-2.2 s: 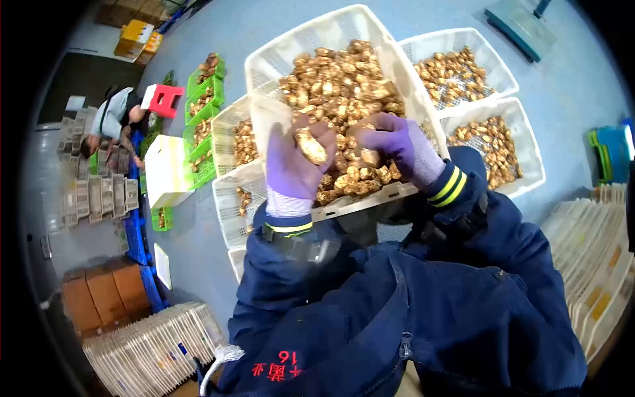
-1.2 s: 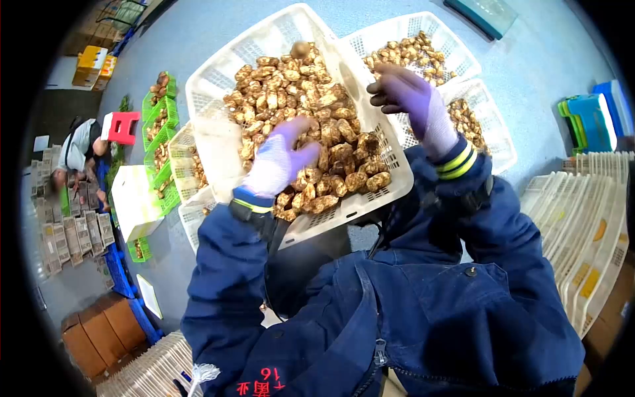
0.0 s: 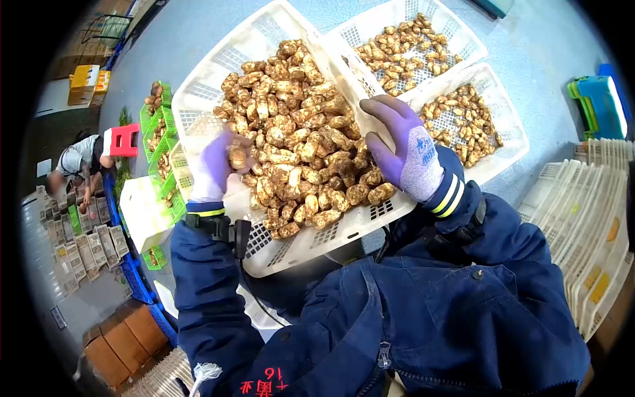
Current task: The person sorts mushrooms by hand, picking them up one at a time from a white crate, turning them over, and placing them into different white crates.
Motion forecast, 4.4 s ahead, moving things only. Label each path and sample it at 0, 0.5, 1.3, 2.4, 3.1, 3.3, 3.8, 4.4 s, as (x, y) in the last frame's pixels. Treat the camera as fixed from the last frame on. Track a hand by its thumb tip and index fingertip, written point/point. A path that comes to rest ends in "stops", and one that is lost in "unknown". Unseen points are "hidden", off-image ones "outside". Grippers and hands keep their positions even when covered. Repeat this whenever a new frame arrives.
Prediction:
left hand: (226, 129)/(246, 141) (270, 103)/(249, 95) (287, 178)/(298, 154) (233, 175)/(233, 159) (298, 161)/(284, 137) (317, 151)/(313, 133) (314, 116)/(305, 94) (310, 132)/(323, 112)
right hand: (374, 135)/(369, 105) (370, 136)/(365, 103) (314, 199)/(300, 156) (440, 28)/(423, 32) (398, 138)/(387, 109) (400, 139)/(393, 109) (386, 151)/(377, 121) (379, 153)/(366, 122)

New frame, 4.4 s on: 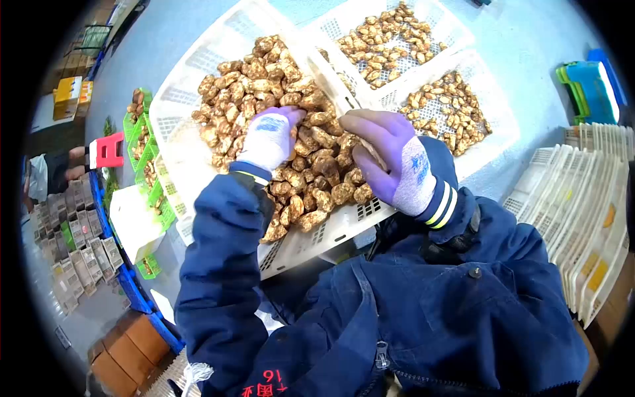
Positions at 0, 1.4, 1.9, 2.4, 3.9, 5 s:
handful of brown mushrooms: hidden hidden (175, 211) (238, 261) (240, 249) (190, 269)
left hand: (290, 131)/(302, 109) (287, 134)/(273, 127) (154, 215)/(164, 168) (229, 246)/(236, 227) (258, 248)/(235, 237) (170, 257)/(178, 231)
right hand: (361, 152)/(345, 120) (363, 153)/(346, 121) (358, 152)/(347, 122) (260, 174)/(255, 166) (280, 169)/(276, 160) (251, 123)/(235, 120)

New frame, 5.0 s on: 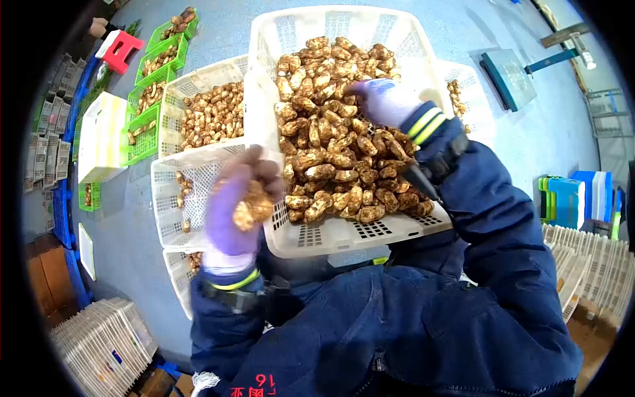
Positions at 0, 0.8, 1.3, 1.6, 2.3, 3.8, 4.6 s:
handful of brown mushrooms: (252, 205) (312, 193) (313, 181) (311, 180) (337, 190) (324, 193) (405, 177)
left hand: (238, 172)/(258, 149) (313, 164)/(330, 157) (320, 179)/(304, 147) (309, 166)/(316, 150) (344, 194)/(343, 151) (287, 177)/(316, 152) (361, 182)/(361, 165)
right hand: (369, 104)/(347, 91) (302, 77)/(277, 67) (298, 112)/(297, 108) (281, 90)/(282, 77) (406, 135)/(398, 131) (331, 215)/(316, 171) (423, 172)/(406, 157)

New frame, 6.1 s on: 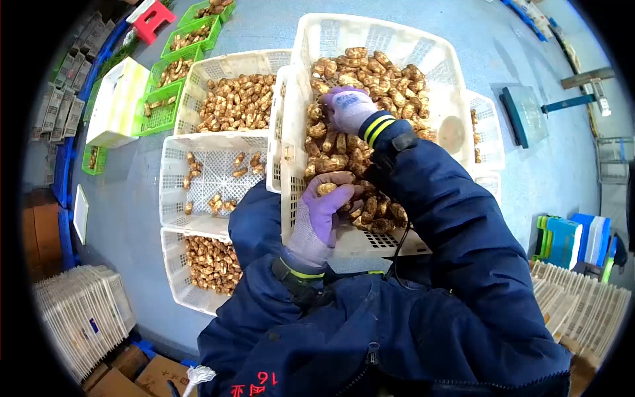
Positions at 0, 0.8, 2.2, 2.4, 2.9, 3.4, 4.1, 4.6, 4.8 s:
handful of brown mushrooms: (331, 190) (340, 201) (325, 193) (332, 187) (324, 207) (337, 202) (351, 218) (339, 217) (339, 213)
left hand: (343, 180)/(343, 174) (330, 178)/(337, 160) (289, 162)/(334, 152) (306, 169)/(327, 154) (290, 177)/(342, 156) (341, 194)/(345, 160) (356, 202)/(362, 180) (342, 184)/(351, 183) (337, 174)/(352, 176)
right hand: (335, 113)/(327, 103) (350, 95)/(338, 85) (342, 104)/(337, 94) (343, 106)/(338, 98) (430, 120)/(420, 121) (350, 203)/(356, 185) (397, 132)/(387, 116) (380, 110)/(369, 106) (400, 114)/(371, 106)

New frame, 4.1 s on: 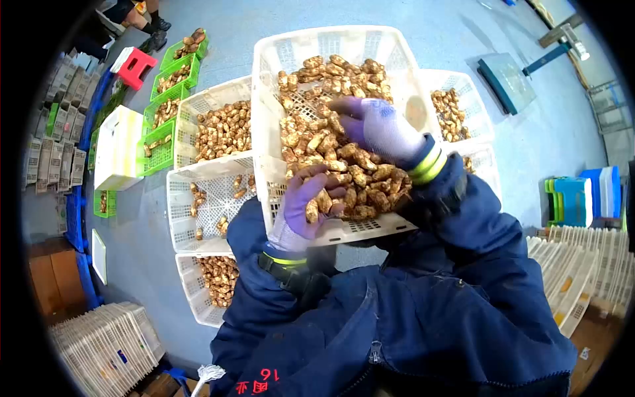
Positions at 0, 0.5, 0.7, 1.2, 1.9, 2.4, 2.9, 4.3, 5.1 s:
handful of brown mushrooms: (319, 205) (309, 206) (309, 203) (316, 202) (316, 191) (318, 194) (317, 206) (311, 195) (309, 190)
left hand: (318, 190)/(324, 171) (306, 177)/(316, 176) (299, 169)/(317, 169) (317, 177)/(316, 162) (326, 179)/(326, 163) (320, 174)/(326, 169) (315, 170)/(323, 165) (323, 181)/(326, 163) (280, 163)/(304, 151)
right hand: (342, 120)/(333, 109) (332, 106)/(325, 106) (338, 104)/(317, 105) (317, 148)/(312, 143) (341, 71)/(323, 68) (334, 83)/(331, 69) (328, 85)/(322, 74) (290, 82)/(286, 72) (351, 100)/(310, 77)

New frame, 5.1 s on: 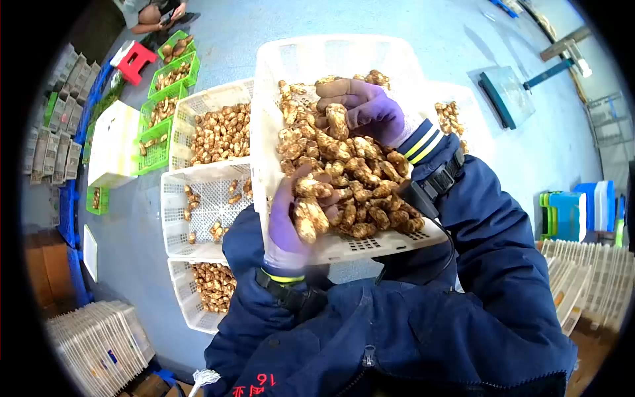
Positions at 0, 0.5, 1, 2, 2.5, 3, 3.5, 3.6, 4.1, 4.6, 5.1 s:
handful of brown mushrooms: (311, 208) (310, 229) (377, 192) hidden hidden hidden hidden hidden hidden hidden hidden
left hand: (282, 180)/(307, 168) (272, 199)/(305, 176) (362, 200)/(358, 168) (362, 225)/(361, 191) (342, 199)/(352, 191) (348, 204)/(356, 195) (350, 204)/(363, 200) (351, 203)/(362, 201) (354, 206)/(365, 198) (344, 202)/(357, 197) (321, 176)/(340, 175)
right hand: (361, 119)/(318, 91) (373, 188)/(357, 161) (382, 211)/(371, 168) (397, 154)/(396, 152) (392, 136)/(390, 133) (379, 101)/(385, 92) (335, 125)/(318, 99) (358, 99)/(351, 85) (323, 121)/(312, 98) (367, 94)/(368, 89) (367, 99)/(364, 87)

